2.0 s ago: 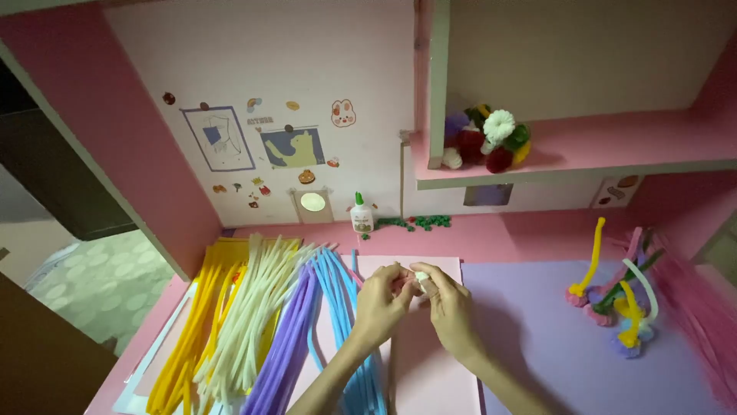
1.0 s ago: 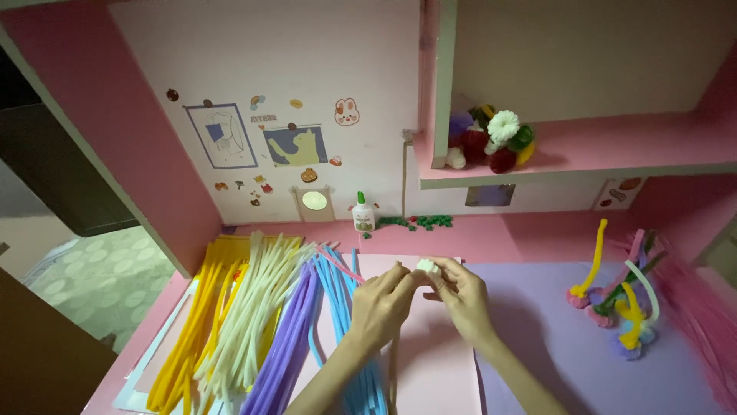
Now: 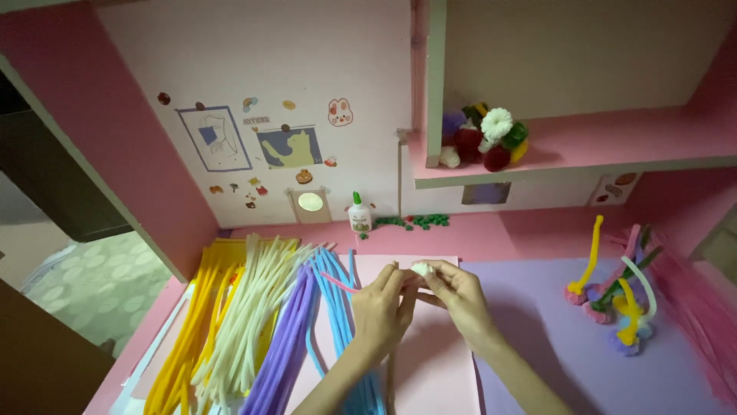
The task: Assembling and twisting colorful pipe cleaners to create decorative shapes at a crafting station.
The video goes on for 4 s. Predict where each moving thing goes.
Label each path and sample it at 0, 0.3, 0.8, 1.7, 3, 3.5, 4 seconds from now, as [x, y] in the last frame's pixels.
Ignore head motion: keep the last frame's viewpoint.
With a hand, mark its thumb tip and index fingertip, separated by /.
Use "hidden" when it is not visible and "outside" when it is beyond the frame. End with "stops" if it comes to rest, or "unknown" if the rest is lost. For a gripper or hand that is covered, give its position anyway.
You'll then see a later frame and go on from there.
white pipe cleaner flower with pink stem: [420, 270] [420, 274] [424, 268] [417, 272] [426, 282] [427, 335] [424, 331]
left hand: [411, 277]/[414, 278] [410, 282]/[408, 291] [404, 270]/[406, 259] [416, 284]/[416, 275] [412, 272]/[400, 238] [410, 276]/[412, 280] [390, 272]/[396, 268]
right hand: [425, 272]/[413, 265] [426, 280]/[420, 264] [434, 269]/[422, 261] [421, 270]/[417, 272] [436, 275]/[431, 279] [430, 277]/[420, 278] [423, 351]/[425, 330]

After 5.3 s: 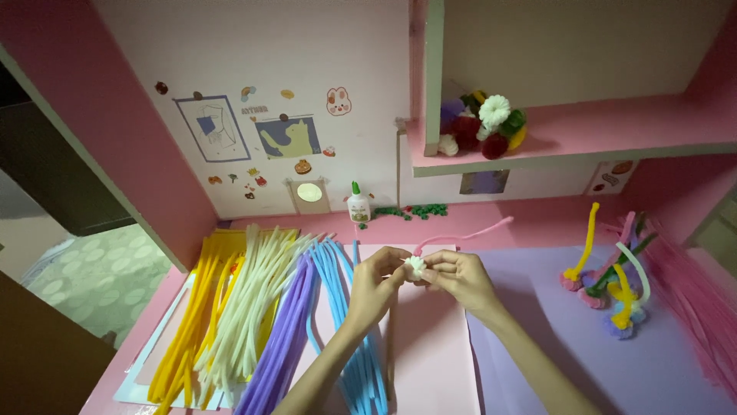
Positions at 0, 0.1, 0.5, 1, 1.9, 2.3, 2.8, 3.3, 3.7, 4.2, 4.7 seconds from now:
white pipe cleaner flower with pink stem: [415, 267] [416, 266] [419, 273] [417, 264] [421, 272] [421, 271] [419, 272] [430, 259] [428, 262] [420, 267] [421, 269]
left hand: [411, 268]/[413, 257] [410, 263]/[414, 259] [414, 269]/[416, 260] [384, 245]/[403, 250] [419, 271]/[410, 257] [419, 267]/[422, 265] [414, 273]/[418, 269] [418, 274]/[420, 277] [417, 275]/[422, 272] [417, 278]/[420, 272] [403, 264]/[409, 264]

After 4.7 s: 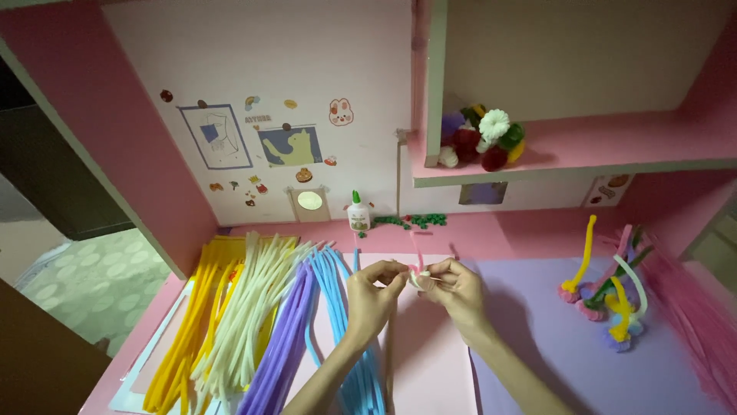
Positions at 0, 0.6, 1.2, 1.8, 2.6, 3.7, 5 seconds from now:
left hand: [403, 274]/[409, 274] [419, 276]/[422, 263] [418, 280]/[418, 269] [415, 273]/[408, 276] [409, 278]/[413, 285] [415, 282]/[419, 281] [420, 280]/[413, 272]
right hand: [418, 278]/[427, 278] [423, 270]/[438, 274] [425, 271]/[430, 263] [414, 280]/[413, 266] [417, 279]/[420, 278] [424, 276]/[425, 276] [422, 273]/[422, 267]

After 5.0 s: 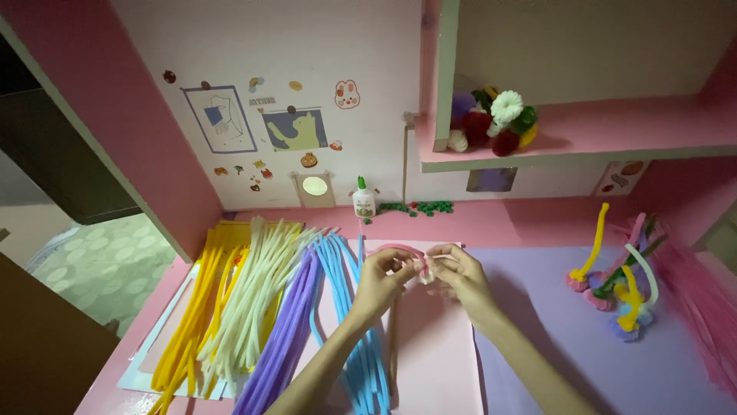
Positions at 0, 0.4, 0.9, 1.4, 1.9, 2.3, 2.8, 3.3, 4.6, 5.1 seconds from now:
white pipe cleaner flower with pink stem: [425, 271] [419, 274] [429, 279] [427, 264] [430, 254] [429, 259] [425, 256] [424, 254] [429, 256] [432, 254]
left hand: [425, 265]/[419, 257] [421, 260]/[419, 257] [423, 266]/[425, 270] [418, 268]/[414, 273] [413, 259]/[412, 273] [408, 254]/[421, 249] [410, 264]/[406, 259] [412, 260]/[411, 261] [421, 266]/[423, 267] [419, 270]/[425, 264]
right hand: [428, 259]/[428, 253] [422, 268]/[418, 260] [431, 269]/[421, 264] [430, 270]/[429, 250] [432, 259]/[438, 241] [430, 256]/[440, 242] [427, 266]/[429, 249] [429, 256]/[423, 251] [430, 262]/[429, 252] [429, 260]/[437, 250]

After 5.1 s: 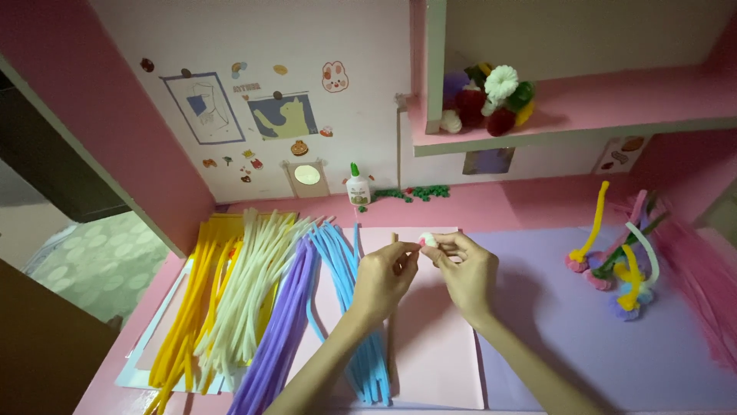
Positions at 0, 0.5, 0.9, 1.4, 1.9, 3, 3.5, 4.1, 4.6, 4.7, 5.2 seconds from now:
white pipe cleaner flower with pink stem: [427, 241] [430, 235] [420, 247] [420, 262] [444, 295] [435, 251] [432, 245] [428, 264] [417, 246] [419, 249] [420, 258]
left hand: [415, 257]/[420, 250] [420, 250]/[425, 244] [410, 249]/[414, 260] [412, 254]/[418, 249] [434, 279]/[437, 279] [427, 259]/[427, 267] [426, 260]/[420, 250] [426, 262]/[429, 253] [421, 253]/[414, 246] [426, 258]/[415, 251] [424, 260]/[420, 252]
right hand: [425, 247]/[432, 236] [426, 252]/[433, 229] [426, 260]/[418, 238] [422, 266]/[410, 256] [446, 290]/[423, 287] [441, 266]/[458, 235] [441, 251]/[430, 244] [434, 262]/[429, 254] [441, 254]/[429, 239] [429, 260]/[428, 239] [428, 264]/[426, 253]

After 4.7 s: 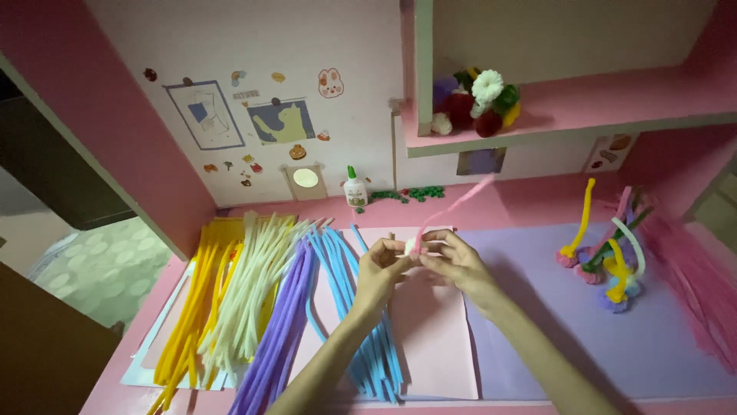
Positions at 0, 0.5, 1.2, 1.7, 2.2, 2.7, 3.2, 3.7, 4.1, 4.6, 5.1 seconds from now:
white pipe cleaner flower with pink stem: [413, 248] [415, 256] [420, 251] [413, 259] [421, 257] [419, 261] [422, 260] [430, 260] [435, 244] [425, 244] [424, 249]
left hand: [421, 256]/[410, 250] [418, 258]/[415, 250] [410, 252]/[412, 256] [410, 255]/[404, 266] [413, 257]/[412, 257] [417, 261]/[415, 257] [413, 267]/[418, 253] [415, 259]/[414, 261] [432, 252]/[434, 263] [419, 249]/[417, 259] [426, 248]/[421, 247]
right hand: [423, 258]/[422, 238] [423, 262]/[421, 251] [419, 254]/[421, 245] [418, 257]/[415, 250] [418, 254]/[416, 239] [417, 259]/[414, 252] [425, 249]/[428, 246] [429, 254]/[432, 252] [440, 244]/[443, 249] [433, 241]/[432, 241] [431, 244]/[433, 244]

